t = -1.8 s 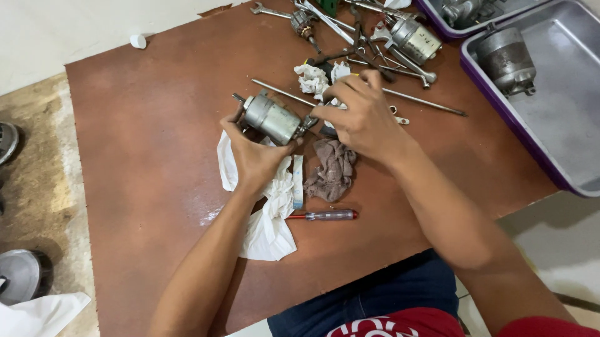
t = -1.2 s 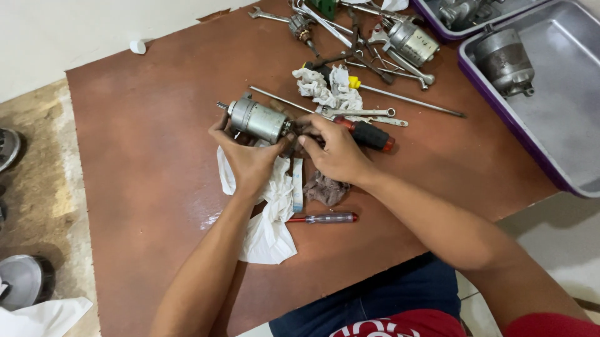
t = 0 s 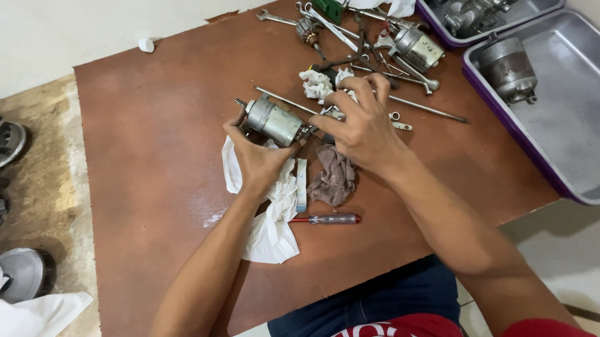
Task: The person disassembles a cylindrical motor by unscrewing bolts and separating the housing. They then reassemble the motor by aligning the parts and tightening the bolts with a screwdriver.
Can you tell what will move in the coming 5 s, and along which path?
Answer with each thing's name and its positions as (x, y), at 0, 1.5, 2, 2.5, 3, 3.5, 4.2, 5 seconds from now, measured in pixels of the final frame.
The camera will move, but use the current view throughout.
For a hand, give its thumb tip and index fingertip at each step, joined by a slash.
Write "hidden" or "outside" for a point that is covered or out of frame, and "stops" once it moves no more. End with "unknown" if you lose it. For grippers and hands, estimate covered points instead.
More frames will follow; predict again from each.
silver cylindrical starter motor: (275, 123) (256, 121) (263, 120) (280, 124) (276, 124) (264, 123) (261, 121) (279, 130)
small dark metal wrench: (319, 123) (296, 137) (301, 143) (325, 125) (323, 131) (299, 144) (301, 140) (326, 127)
left hand: (304, 143)/(242, 114) (286, 129)/(223, 118) (286, 133)/(229, 119) (289, 145)/(252, 113) (298, 147)/(244, 111) (294, 142)/(230, 109) (284, 138)/(224, 119) (296, 149)/(246, 120)
right hand: (326, 110)/(317, 118) (294, 144)/(287, 115) (301, 151)/(294, 134) (327, 141)/(319, 139) (326, 133)/(324, 129) (306, 131)/(303, 130) (293, 149)/(296, 126) (331, 135)/(320, 130)

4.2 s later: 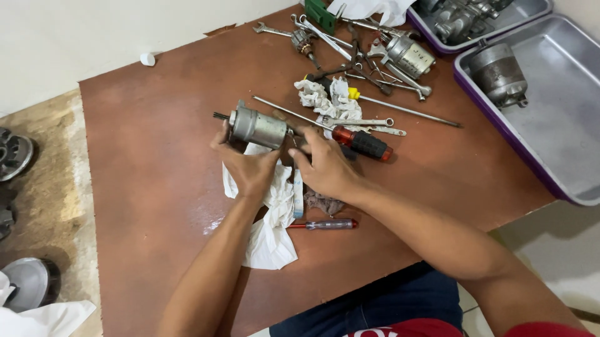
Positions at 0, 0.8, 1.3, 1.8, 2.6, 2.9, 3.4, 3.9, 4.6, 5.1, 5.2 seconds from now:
silver cylindrical starter motor: (259, 128) (277, 136) (258, 129) (260, 130) (264, 133) (275, 137) (297, 149) (282, 138) (270, 135) stops
small dark metal wrench: (298, 145) (322, 132) (306, 136) (307, 137) (307, 135) (315, 126) (314, 132) (311, 139) (314, 150) (317, 145) (318, 143)
left hand: (282, 144)/(224, 127) (294, 154)/(244, 127) (283, 144)/(224, 127) (285, 146)/(225, 128) (285, 149)/(226, 131) (304, 157)/(245, 129) (321, 179)/(270, 134) (310, 163)/(255, 124) (295, 153)/(237, 133) stops
right hand: (290, 154)/(293, 132) (327, 139)/(317, 135) (288, 140)/(295, 125) (290, 139)/(293, 131) (296, 138)/(295, 141) (304, 124)/(305, 115) (313, 115)/(286, 122) (311, 125)/(280, 112) (298, 140)/(299, 137) (297, 141)/(302, 138) (300, 140)/(303, 140)

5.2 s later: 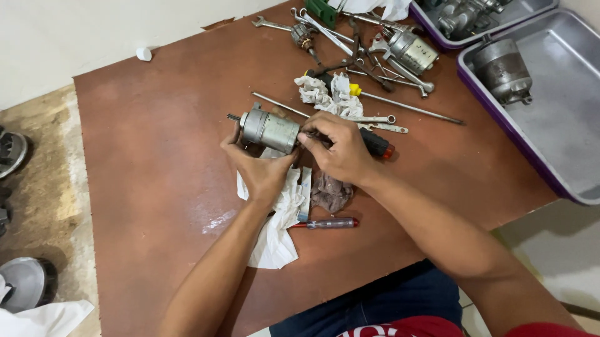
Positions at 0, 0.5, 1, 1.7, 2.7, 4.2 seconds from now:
small dark metal wrench: (319, 139) (320, 144) (320, 143) (320, 141) (321, 139) (297, 148)
left hand: (295, 147)/(237, 131) (297, 148)/(235, 130) (297, 148)/(237, 131) (299, 149)/(238, 130) (297, 148)/(236, 129) (260, 126)/(232, 124)
right hand: (300, 135)/(304, 136) (302, 139)/(304, 134) (302, 138)/(302, 133) (304, 139)/(306, 139) (305, 138)/(304, 135) (276, 152)/(278, 121)

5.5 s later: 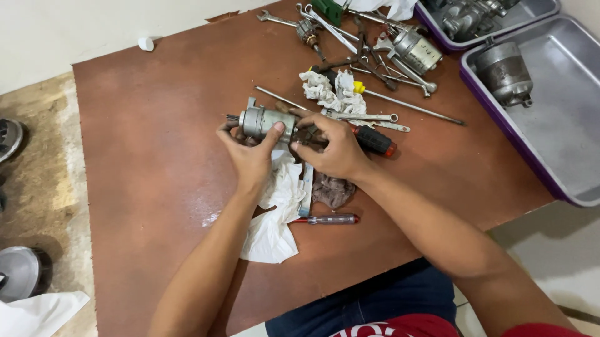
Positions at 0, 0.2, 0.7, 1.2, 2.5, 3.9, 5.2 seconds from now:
silver cylindrical starter motor: (268, 124) (269, 124) (269, 124) (270, 125) (270, 126) (270, 126) (275, 136)
small dark metal wrench: (312, 139) (315, 133) (315, 134) (316, 137) (315, 138) (314, 138) (311, 153)
left hand: (279, 123)/(236, 121) (281, 126)/(235, 121) (281, 126)/(235, 122) (280, 127)/(236, 122) (283, 127)/(238, 121) (283, 127)/(239, 123) (258, 104)/(262, 115)
right hand: (292, 148)/(296, 127) (298, 135)/(299, 126) (299, 134)/(300, 128) (300, 135)/(302, 127) (300, 137)/(301, 129) (293, 143)/(297, 120) (287, 157)/(295, 130)

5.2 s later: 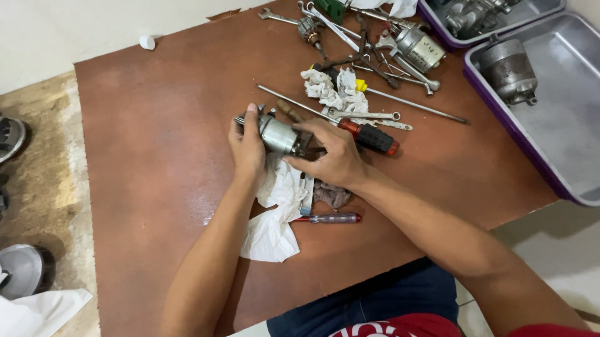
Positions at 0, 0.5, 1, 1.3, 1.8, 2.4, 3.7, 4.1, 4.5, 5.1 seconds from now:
silver cylindrical starter motor: (276, 134) (276, 135) (267, 135) stops
small dark metal wrench: (312, 152) (309, 154) (316, 142) (311, 156) (308, 152) (299, 169) (302, 165) stops
left hand: (258, 102)/(263, 112) (253, 103)/(262, 113) (237, 101)/(254, 111) (232, 106)/(246, 116) (237, 110)/(249, 120) (234, 111)/(247, 124) (235, 113)/(249, 126) (233, 112)/(250, 120) stops
right hand: (288, 155)/(296, 128) (281, 161)/(294, 113) (306, 146)/(311, 131) (298, 162)/(312, 152) (293, 151)/(297, 146) (282, 164)/(290, 154) (289, 160)/(293, 156) stops

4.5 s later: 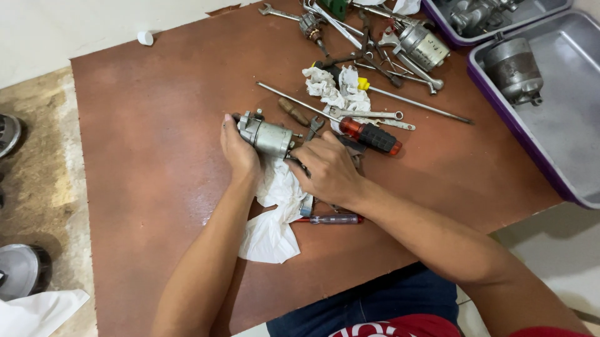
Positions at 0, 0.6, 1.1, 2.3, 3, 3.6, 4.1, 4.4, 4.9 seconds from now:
small dark metal wrench: (302, 166) (303, 164) (301, 165) (303, 163) (304, 162) (307, 158) (306, 153) (306, 156) (305, 161)
left hand: (229, 112)/(248, 119) (230, 111)/(249, 118) (231, 111)/(251, 120) (228, 107)/(250, 114) (220, 102)/(251, 109) (250, 108)/(246, 115) (255, 108)/(239, 113) (260, 106)/(246, 115) (259, 103)/(249, 114)
right hand: (288, 159)/(294, 157) (289, 160)/(293, 156) (286, 161)/(293, 153) (291, 154)/(293, 154) (287, 158)/(294, 155) (280, 156)/(295, 124) (289, 152)/(292, 150) (291, 150)/(292, 148) (287, 151)/(292, 144)

